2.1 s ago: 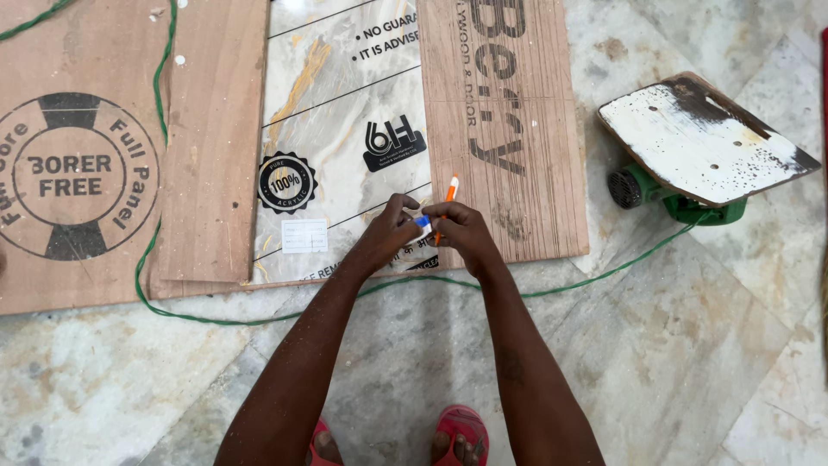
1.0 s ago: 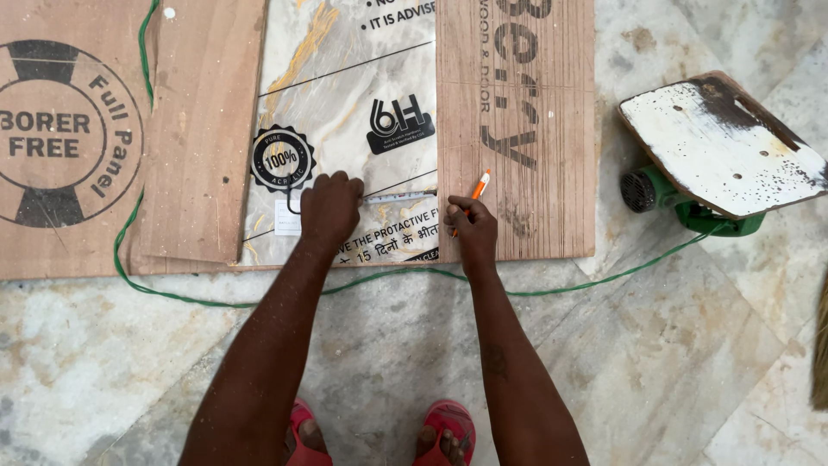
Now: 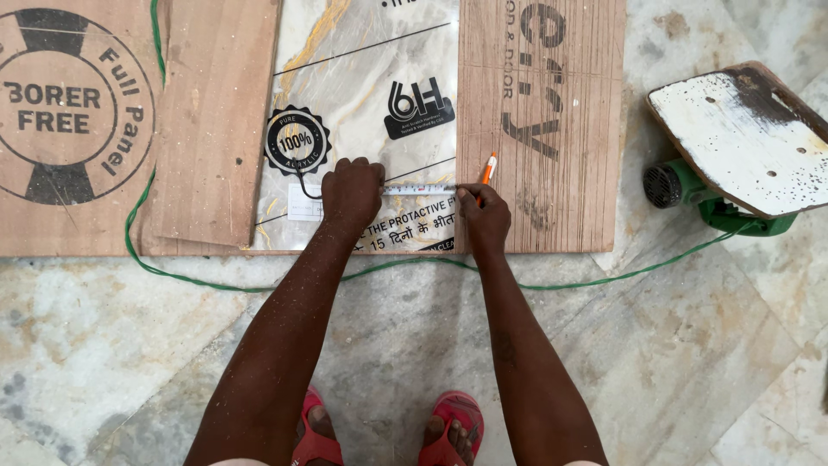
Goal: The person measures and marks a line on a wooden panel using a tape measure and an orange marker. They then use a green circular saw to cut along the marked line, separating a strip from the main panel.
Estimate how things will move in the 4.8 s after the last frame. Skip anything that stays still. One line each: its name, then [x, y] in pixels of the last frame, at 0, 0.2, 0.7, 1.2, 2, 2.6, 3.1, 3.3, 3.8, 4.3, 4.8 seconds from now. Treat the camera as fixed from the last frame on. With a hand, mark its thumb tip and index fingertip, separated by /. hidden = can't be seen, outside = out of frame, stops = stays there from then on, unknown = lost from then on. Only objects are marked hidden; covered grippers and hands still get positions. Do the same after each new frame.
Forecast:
small blue tape measure: [393, 190] [394, 189] [393, 189] [398, 190] [399, 194] [399, 202] [398, 209] [400, 211] [401, 211] stops
orange marker with white end: [486, 179] [491, 176] [483, 173] [484, 173] [484, 175] [531, 191] [511, 222] [493, 222] [484, 218] [473, 216] [471, 215]
left hand: [375, 187]/[377, 184] [372, 184]/[374, 184] [369, 185]/[373, 180] [383, 187]/[386, 184] [380, 197]/[382, 191] [385, 203]/[383, 197] [379, 205]/[384, 202] [378, 207]/[384, 207] [388, 213]/[388, 207] [395, 206]/[392, 202] [395, 208]/[391, 201]
right hand: [461, 192]/[460, 190] [466, 190]/[465, 185] [458, 193]/[464, 186] [460, 186]/[462, 194] [458, 192]/[463, 193] [531, 195]/[513, 200] [492, 210]/[489, 198] [468, 216]/[469, 202] [464, 207]/[465, 196] [457, 203]/[457, 194] [455, 201]/[458, 193]

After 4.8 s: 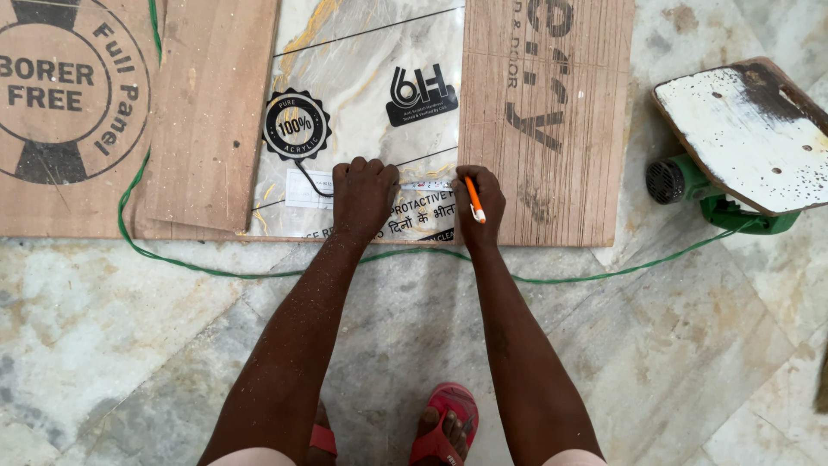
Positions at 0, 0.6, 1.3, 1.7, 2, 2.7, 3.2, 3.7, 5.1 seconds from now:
small blue tape measure: [408, 186] [407, 189] [407, 188] [407, 189] [407, 193] [410, 195] [408, 193] [409, 192] [421, 200]
orange marker with white end: [474, 197] [486, 203] [499, 207] [495, 206] [496, 207] [490, 214] [483, 215] [482, 214] [473, 204]
left hand: [396, 187]/[393, 180] [397, 191]/[392, 181] [395, 190]/[393, 183] [394, 191]/[393, 184] [394, 192]/[393, 187] [389, 191]/[395, 186] [389, 191]/[393, 187] [385, 192]/[393, 186] [408, 195]/[408, 190]
right hand: [459, 182]/[462, 174] [453, 196]/[455, 194] [474, 197]/[472, 197] [470, 197]/[469, 197] [469, 199]/[468, 199] [469, 203]/[466, 201] [464, 207]/[462, 203] [461, 206]/[462, 200] [473, 199]/[471, 190]

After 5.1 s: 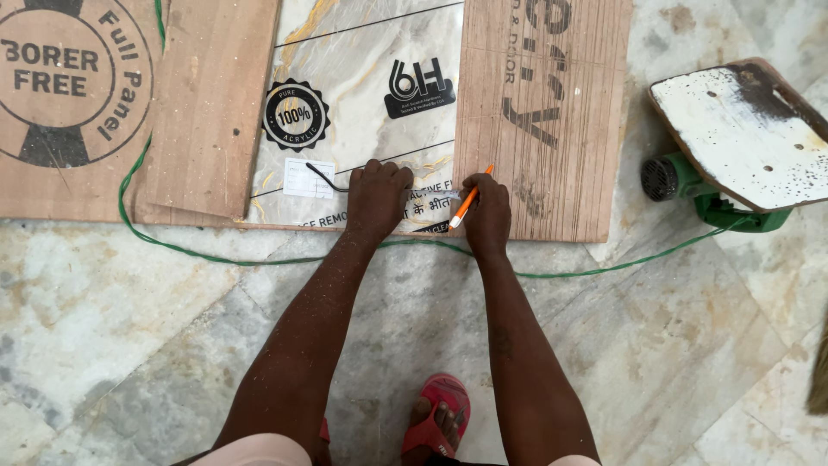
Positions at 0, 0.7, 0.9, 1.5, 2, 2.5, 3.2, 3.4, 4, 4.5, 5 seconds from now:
orange marker with white end: [471, 198] [477, 194] [475, 199] [473, 198] [474, 198] [504, 199] [478, 209] stops
right hand: [471, 193]/[469, 184] [478, 191]/[476, 180] [464, 197]/[472, 182] [462, 200]/[473, 181] [470, 199]/[473, 180] [497, 181]/[505, 167] [461, 206]/[458, 197] [465, 206]/[463, 200] [459, 206]/[460, 201] stops

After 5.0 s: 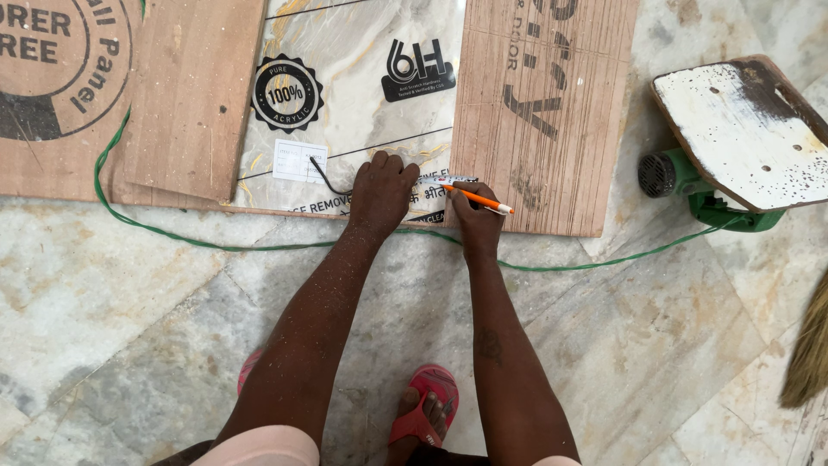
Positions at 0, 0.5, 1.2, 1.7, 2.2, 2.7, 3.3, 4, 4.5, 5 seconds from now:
orange marker with white end: [476, 198] [475, 199] [487, 198] [502, 199] [483, 198] [487, 196] [482, 195] [474, 198] [471, 198] [466, 199]
right hand: [455, 193]/[456, 186] [454, 193]/[455, 188] [468, 190]/[466, 185] [485, 191]/[479, 188] [460, 193]/[459, 189] [465, 191]/[466, 189] [464, 187]/[462, 186] [454, 194]/[455, 188] [450, 196]/[450, 190] [444, 194]/[446, 187]

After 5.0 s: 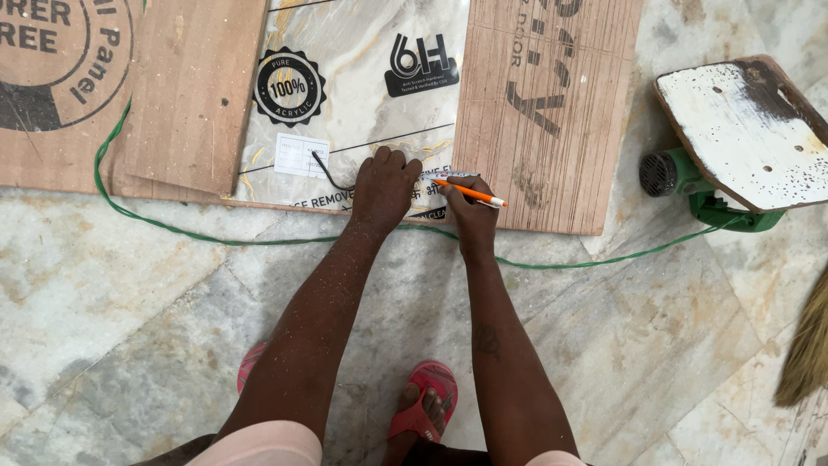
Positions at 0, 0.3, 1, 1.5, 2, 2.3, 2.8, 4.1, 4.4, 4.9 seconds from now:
small blue tape measure: [427, 175] [426, 176] [427, 176] [424, 176] [411, 170] [406, 165] [404, 166] [405, 164] [409, 166] [418, 166]
orange marker with white end: [470, 193] [469, 193] [469, 192] [511, 196] [485, 191] [484, 189] [482, 183] [477, 181] [466, 185] [464, 185]
left hand: [404, 179]/[411, 174] [404, 179]/[411, 174] [404, 179]/[410, 175] [402, 178]/[408, 173] [397, 166]/[393, 166] [393, 167]/[389, 161] [379, 164]/[387, 156] [380, 159]/[388, 152] [390, 165]/[397, 152] [413, 168]/[409, 155]
right hand: [448, 188]/[449, 181] [448, 189]/[449, 180] [448, 188]/[448, 182] [496, 184]/[492, 178] [469, 178]/[472, 166] [460, 174]/[465, 171] [461, 166]/[465, 162] [458, 164]/[463, 160] [457, 166]/[457, 160] [456, 163]/[456, 157]

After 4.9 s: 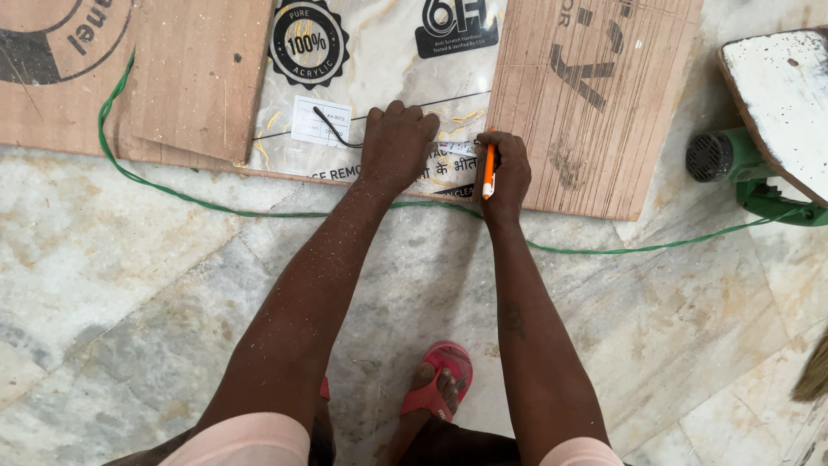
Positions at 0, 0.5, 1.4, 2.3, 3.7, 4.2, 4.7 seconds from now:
orange marker with white end: [489, 171] [491, 169] [500, 170] [497, 169] [502, 170] [503, 159] [496, 161]

